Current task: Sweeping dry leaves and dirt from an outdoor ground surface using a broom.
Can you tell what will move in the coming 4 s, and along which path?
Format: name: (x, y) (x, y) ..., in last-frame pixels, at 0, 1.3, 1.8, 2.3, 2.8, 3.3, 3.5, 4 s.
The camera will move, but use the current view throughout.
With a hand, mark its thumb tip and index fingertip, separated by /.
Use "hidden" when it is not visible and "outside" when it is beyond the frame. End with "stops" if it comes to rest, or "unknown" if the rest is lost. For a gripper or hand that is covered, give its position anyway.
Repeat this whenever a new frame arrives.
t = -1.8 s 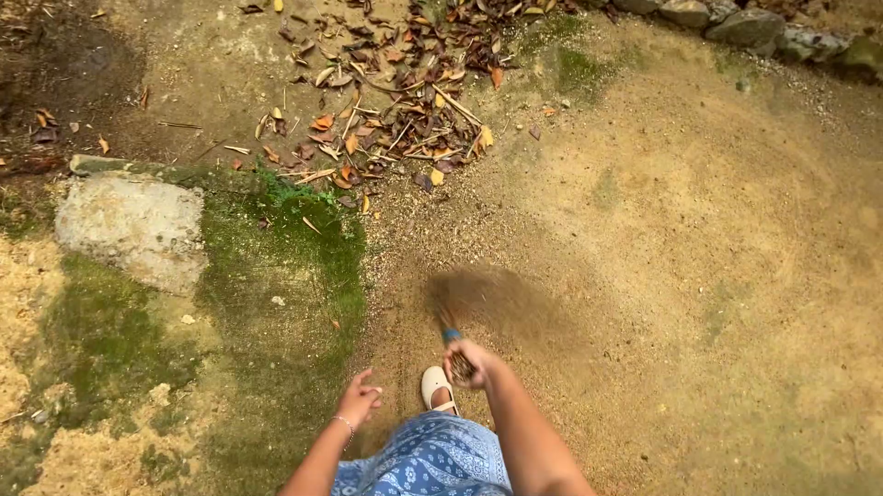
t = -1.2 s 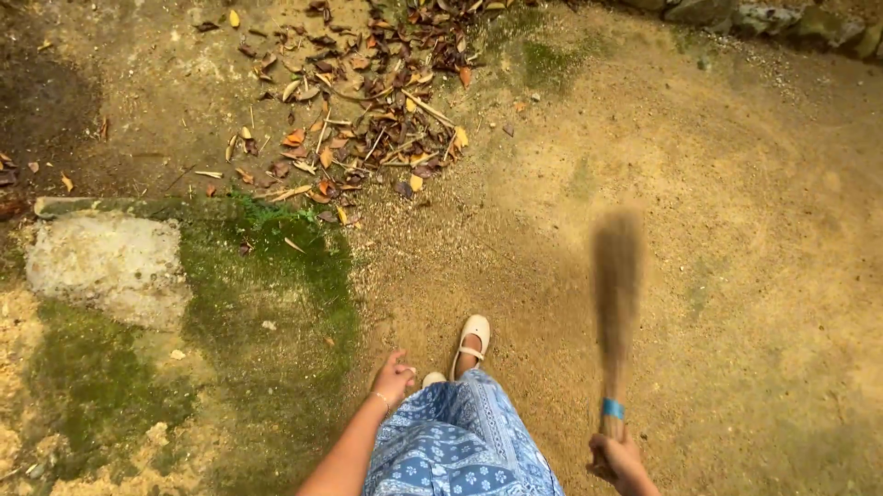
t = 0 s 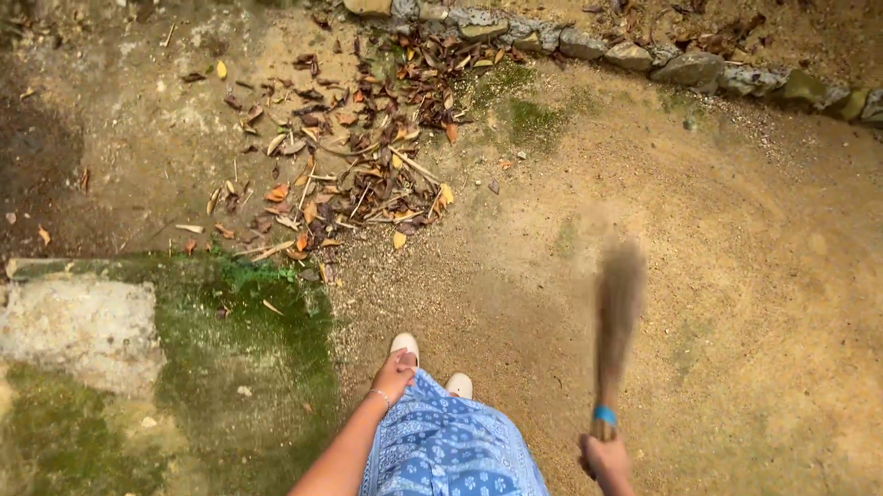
stick broom with blue band: (613, 355) (408, 267) (456, 153) (577, 211) (410, 148) (664, 335) (608, 298) (448, 154)
pile of dry leaves: (362, 154) (362, 154) (362, 154) (362, 154) (323, 96) (366, 89) (366, 89) (362, 105)
left hand: (410, 372)/(406, 348) (353, 311)/(343, 292) (387, 273)/(383, 255) (366, 254)/(356, 240) (371, 234)/(361, 226) (409, 208)/(403, 201) (399, 207)/(396, 200) (410, 190)/(408, 181)
right hand: (581, 440)/(608, 434) (443, 272)/(451, 268) (535, 210)/(535, 197) (538, 224)/(539, 226) (465, 207)/(463, 208) (614, 344)/(612, 354) (580, 316)/(577, 316) (488, 219)/(488, 214)

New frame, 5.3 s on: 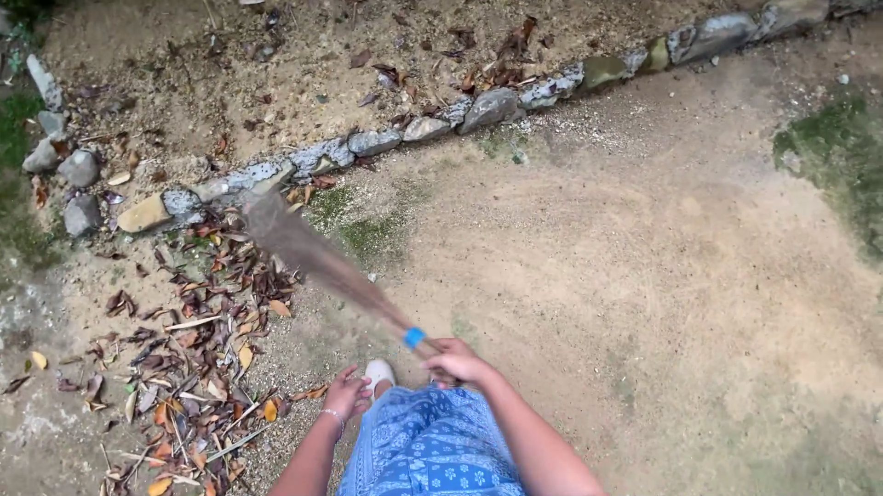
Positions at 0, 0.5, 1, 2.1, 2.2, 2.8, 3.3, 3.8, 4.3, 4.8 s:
stick broom with blue band: (356, 287) (573, 295) (220, 301) (215, 194) (186, 200) (425, 135) (184, 256) outside (13, 18) outside
pile of dry leaves: (207, 338) (207, 338) (142, 339) (117, 317) (100, 320) (70, 343) (53, 371) outside stops
left hand: (364, 379)/(356, 363) (346, 345)/(339, 331) (233, 337)/(228, 326) (243, 280)/(239, 278) (248, 281)/(242, 279) (223, 302)/(215, 294) (184, 355)/(180, 353) (75, 196)/(93, 206) (216, 122)/(207, 124) (359, 136)/(352, 97)
right hand: (425, 365)/(420, 348) (536, 310)/(537, 311) (272, 318)/(279, 319) (244, 219)/(251, 224) (243, 218)/(250, 220) (423, 202)/(433, 209) (247, 269)/(253, 270) (133, 229)/(130, 206) (215, 165)/(227, 137) (357, 203)/(362, 184)

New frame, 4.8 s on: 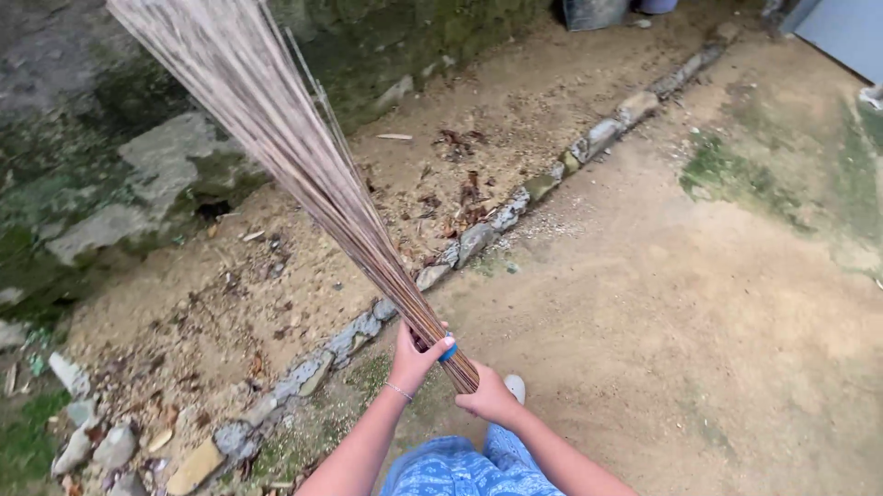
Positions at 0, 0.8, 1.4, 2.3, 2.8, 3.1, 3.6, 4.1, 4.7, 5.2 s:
stick broom with blue band: (338, 214) (519, 132) (527, 63) (578, 71) (521, 112) (478, 106) (550, 69) (468, 93) (542, 52) (474, 115)
left hand: (449, 344)/(428, 314) (582, 232)/(562, 230) (588, 150)/(567, 155) (573, 101)/(567, 106) (496, 150)/(492, 158) (500, 148)/(497, 153) (495, 134)/(490, 138) (479, 147)/(480, 161) (492, 134)/(485, 141) (483, 147)/(477, 156)
right hand: (463, 401)/(458, 381) (576, 271)/(572, 250) (566, 168)/(566, 164) (588, 95)/(591, 92) (527, 132)/(530, 133) (509, 106)/(510, 111) (548, 95)/(553, 102) (498, 88)/(502, 93) (550, 85)/(552, 85) (512, 114)/(515, 117)

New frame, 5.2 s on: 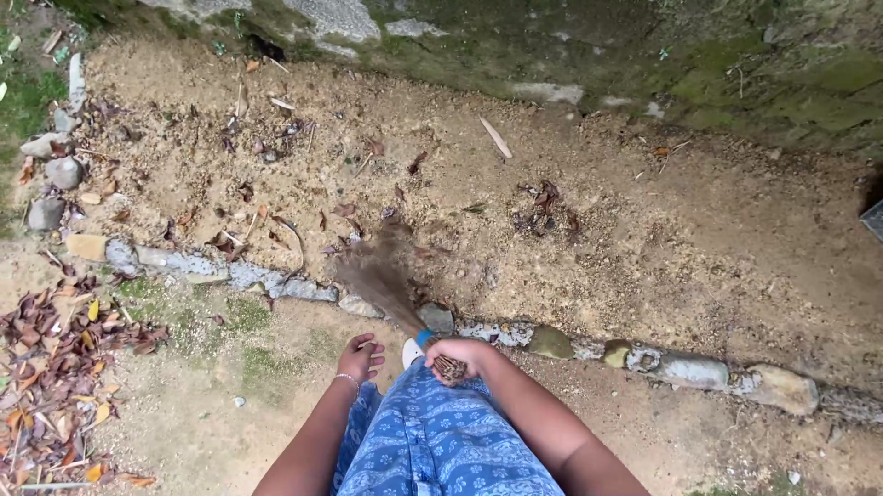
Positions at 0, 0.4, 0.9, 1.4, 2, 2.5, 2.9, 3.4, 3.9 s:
stick broom with blue band: (397, 306) (434, 249) (730, 358) (515, 237) (411, 254) (661, 328) (411, 296) (545, 292) (386, 324)
left hand: (375, 342)/(373, 335) (389, 324)/(387, 318) (386, 316)/(385, 308) (342, 356)/(343, 348) (398, 310)/(386, 298) (357, 361)/(342, 345) (351, 381)/(344, 369) (363, 352)/(358, 337) (343, 363)/(341, 353)
right hand: (429, 363)/(432, 368) (493, 355)/(491, 337) (670, 364)/(674, 387) (501, 278)/(505, 280) (500, 341)/(496, 317) (601, 339)/(606, 348) (427, 340)/(429, 348) (537, 381)/(551, 366) (383, 357)/(389, 363)

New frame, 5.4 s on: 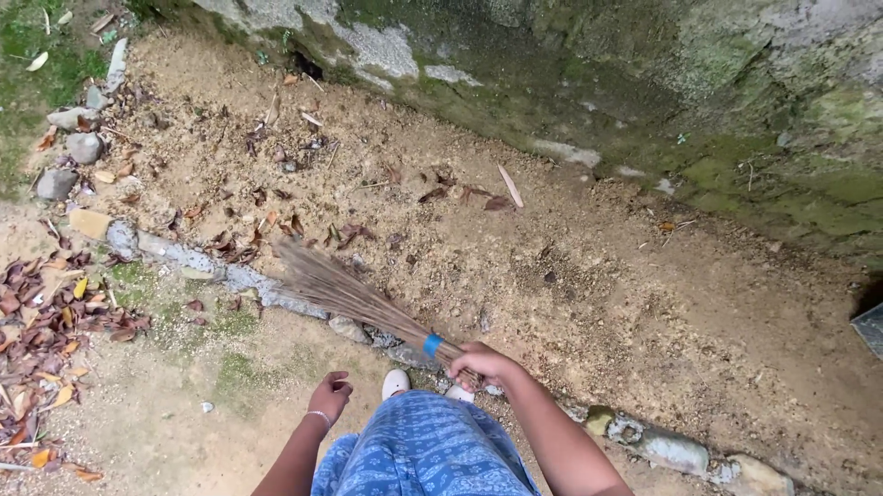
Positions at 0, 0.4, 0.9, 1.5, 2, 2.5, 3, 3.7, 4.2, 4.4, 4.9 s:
stick broom with blue band: (378, 316) (591, 297) (507, 291) (477, 311) (637, 425) (331, 356) (559, 309) (374, 342) (455, 306) (601, 367) (386, 340)
left hand: (351, 385)/(350, 372) (370, 366)/(370, 351) (313, 437)/(312, 423) (367, 380)/(365, 365) (378, 396)/(373, 381) (350, 419)/(346, 407) (347, 383)/(349, 367) (306, 429)/(307, 413) (341, 383)/(339, 372) (351, 377)/(354, 363) (348, 391)/(346, 379)
right hand: (452, 373)/(449, 368) (569, 378)/(574, 379) (498, 327)/(500, 330) (546, 423)/(545, 386) (607, 419)/(607, 432) (379, 394)/(386, 400) (560, 408)/(562, 398) (385, 383)/(387, 386) (492, 405)/(496, 379) (566, 406)/(571, 411) (415, 392)/(419, 399)

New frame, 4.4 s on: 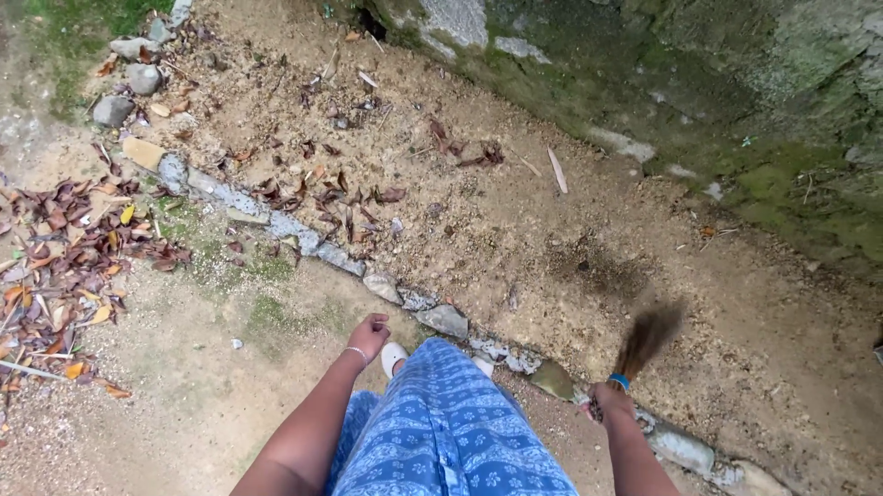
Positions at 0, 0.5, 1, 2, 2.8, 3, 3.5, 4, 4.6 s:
stick broom with blue band: (635, 358) (430, 298) (589, 334) (526, 300) (389, 271) (381, 243) (579, 349) (388, 275) (491, 225)
left hand: (387, 330)/(390, 318) (381, 344)/(380, 333) (393, 332)/(391, 322) (394, 326)/(394, 318) (394, 297)/(376, 298) (432, 290)/(385, 273) (517, 383)/(554, 357) (381, 328)/(365, 294) (433, 300)/(444, 256)
right hand: (593, 391)/(597, 397) (453, 353)/(456, 360) (589, 426)/(603, 415) (542, 395)/(546, 381) (431, 326)/(433, 335) (430, 321)/(426, 314) (580, 442)/(577, 440) (592, 405)/(592, 399) (590, 326)/(610, 318)

